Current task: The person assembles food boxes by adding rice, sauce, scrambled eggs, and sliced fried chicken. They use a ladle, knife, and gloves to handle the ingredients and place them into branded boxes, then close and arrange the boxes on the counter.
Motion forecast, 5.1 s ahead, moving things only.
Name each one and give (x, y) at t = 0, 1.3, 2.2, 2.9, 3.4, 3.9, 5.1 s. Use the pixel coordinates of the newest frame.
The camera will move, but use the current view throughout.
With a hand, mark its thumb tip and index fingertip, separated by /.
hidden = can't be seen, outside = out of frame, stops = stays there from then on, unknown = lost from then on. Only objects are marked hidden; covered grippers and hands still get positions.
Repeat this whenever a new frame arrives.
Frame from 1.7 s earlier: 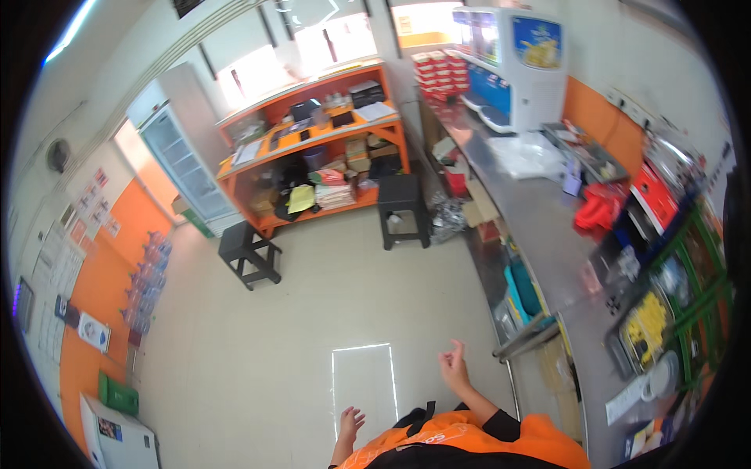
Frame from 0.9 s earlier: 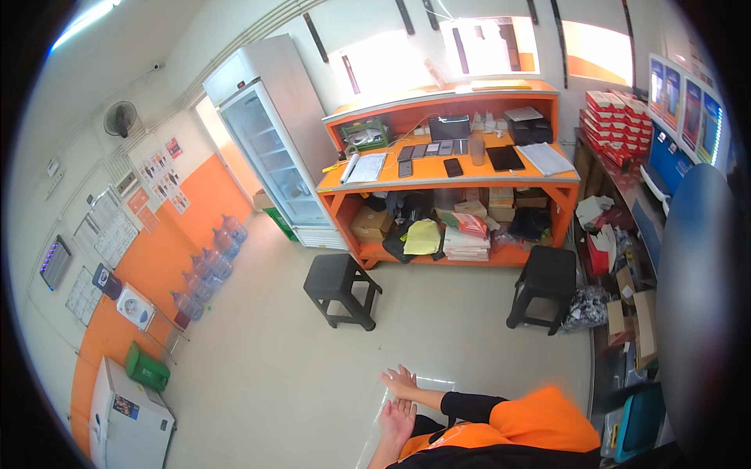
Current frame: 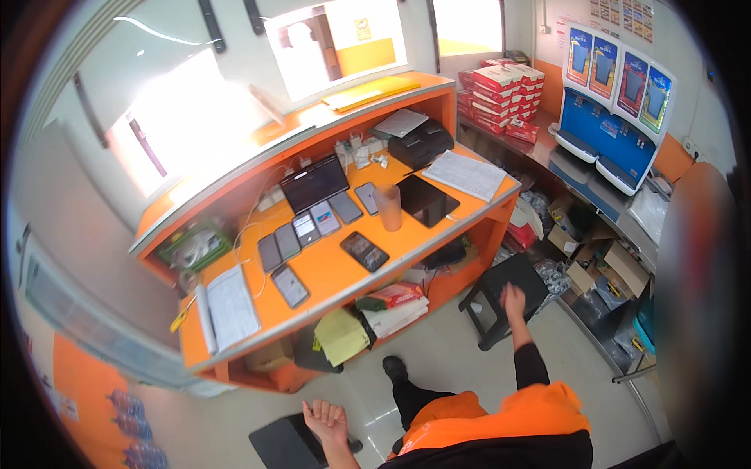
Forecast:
left hand: (303, 400)/(316, 416) (337, 416)/(337, 421) (556, 425)/(551, 425) (685, 400)/(682, 402) unknown
right hand: (512, 286)/(507, 293) (503, 382)/(505, 385) outside unknown

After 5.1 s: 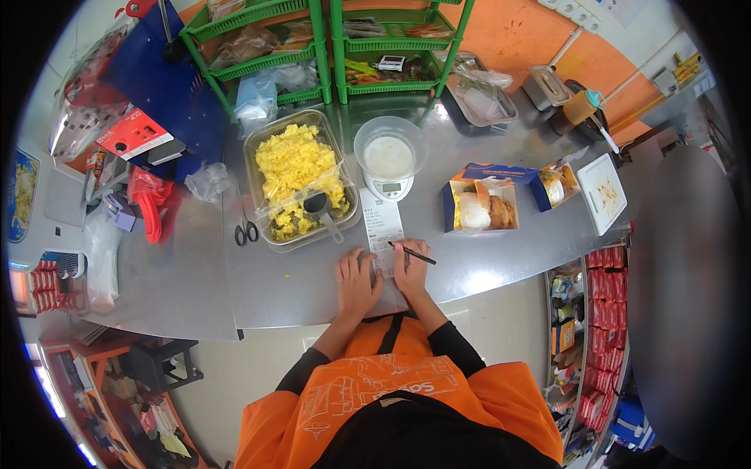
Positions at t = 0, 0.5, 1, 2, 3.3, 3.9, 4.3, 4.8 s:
black pen: (413, 252) (411, 253) (412, 255) (420, 198) stops
blue Mang Katsu food box: (480, 205) (480, 205) (480, 205) (485, 207) (495, 207) (490, 205) (497, 206) (490, 209)
left hand: (378, 272)/(372, 257) (378, 273)/(372, 256) (378, 272)/(372, 255) (460, 195)/(443, 169) (463, 192)/(476, 158) (464, 185)/(478, 151) (459, 186)/(452, 151) (437, 208)/(425, 202)
right hand: (397, 247)/(396, 245) (396, 247)/(396, 247) (396, 249)/(397, 249) (517, 194)/(523, 187) (486, 222)/(488, 211) (467, 198)/(464, 190) (514, 200)/(527, 184) (528, 206)/(528, 177)

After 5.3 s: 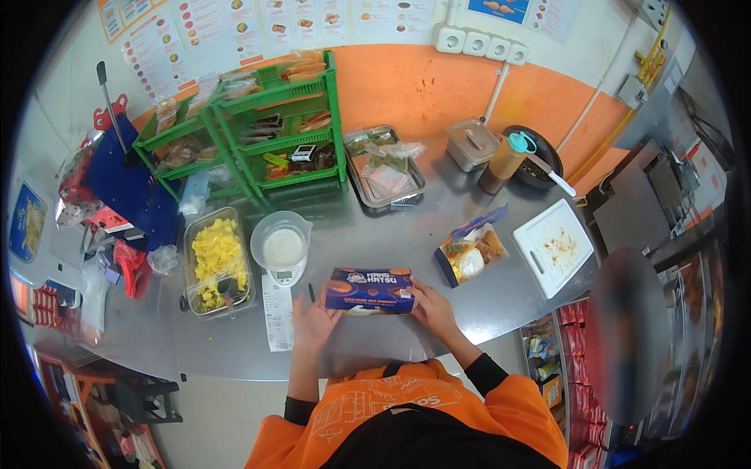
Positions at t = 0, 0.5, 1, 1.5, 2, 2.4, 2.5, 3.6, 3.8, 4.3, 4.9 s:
blue Mang Katsu food box: (472, 252) (472, 252) (472, 252) (467, 249) (477, 241) (473, 246) (472, 245) (458, 257) (460, 259) (372, 294) (383, 296)
left hand: (303, 293)/(331, 287) (341, 303)/(323, 300) (360, 311)/(366, 295) (454, 245)/(430, 227) (458, 243)/(441, 223) (425, 250)/(410, 252) (435, 238)/(432, 240) (439, 270)/(428, 268) (436, 276)/(427, 272) (336, 304)/(326, 301) (360, 298)/(341, 279)
right hand: (415, 308)/(409, 287) (412, 318)/(405, 296) (438, 294)/(446, 277) (481, 228)/(490, 218) (478, 222)/(484, 209) (492, 220)/(489, 197) (493, 221)/(489, 199) (483, 258)/(482, 247) (486, 256)/(479, 246) (406, 310)/(407, 284) (417, 301)/(409, 299)

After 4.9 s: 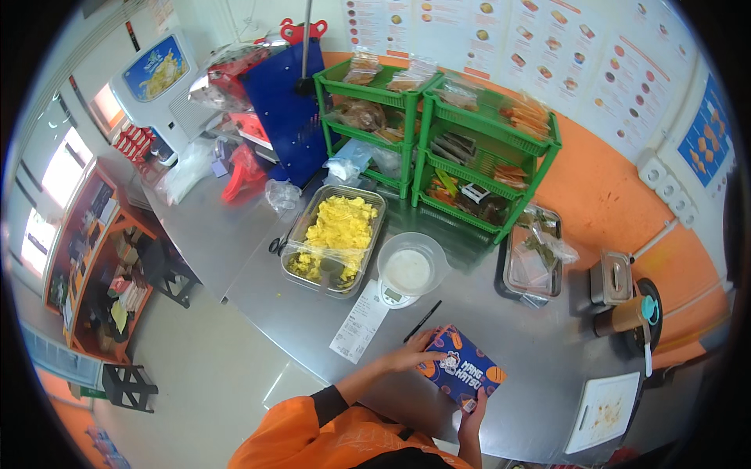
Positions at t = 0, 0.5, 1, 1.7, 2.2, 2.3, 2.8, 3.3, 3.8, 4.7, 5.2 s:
blue Mang Katsu food box: (453, 365) (453, 365) (453, 365) (453, 365) (453, 365) (453, 365) (453, 365) (453, 365) (453, 365) (222, 245) (210, 240)
blue Mang Katsu food box: (461, 368) (428, 374) (209, 265) (176, 213) (163, 186) (163, 185) (166, 164) (176, 174) (188, 205) (196, 204) (196, 204)
left hand: (445, 361)/(438, 329) (396, 360)/(397, 319) (201, 268)/(209, 258) (172, 224)/(183, 225) (155, 198)/(165, 200) (155, 196)/(166, 198) (161, 175)/(172, 177) (171, 183)/(182, 188) (183, 208)/(192, 213) (215, 260)/(213, 253) (193, 241)/(204, 246)
right hand: (483, 391)/(477, 383) (453, 399)/(454, 385) (228, 268)/(233, 264) (188, 206)/(199, 211) (237, 166)/(240, 168) (235, 167)/(236, 169) (202, 182)/(205, 185) (178, 186)/(189, 177) (236, 167)/(242, 171) (230, 229)/(244, 227) (212, 224)/(220, 222)

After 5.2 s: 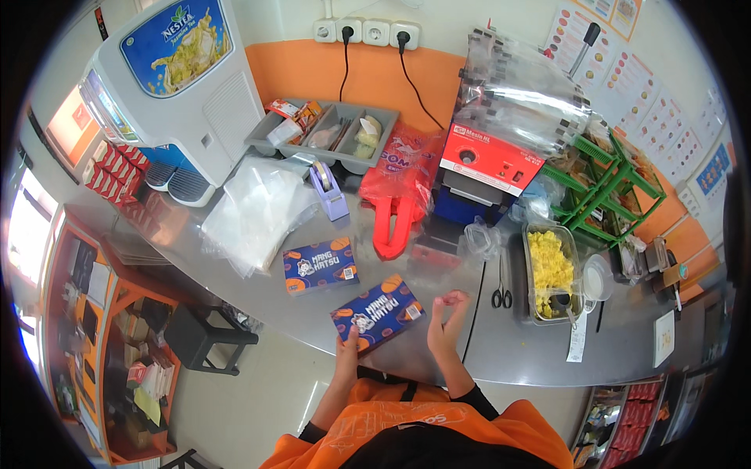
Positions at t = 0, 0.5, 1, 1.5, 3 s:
blue Mang Katsu food box: (377, 315) (351, 287) (384, 333) (313, 259) (315, 252)
white paper receipt: (577, 337) (577, 337) (577, 337) (579, 335) (300, 250)
left hand: (353, 327)/(354, 324) (323, 308)/(337, 306) (346, 322)/(350, 316) (280, 268)/(278, 269) (313, 279)/(325, 247)
right hand: (429, 301)/(443, 295) (369, 320)/(377, 321) (451, 315)/(449, 321) (563, 355)/(580, 350) (346, 273)/(339, 266)

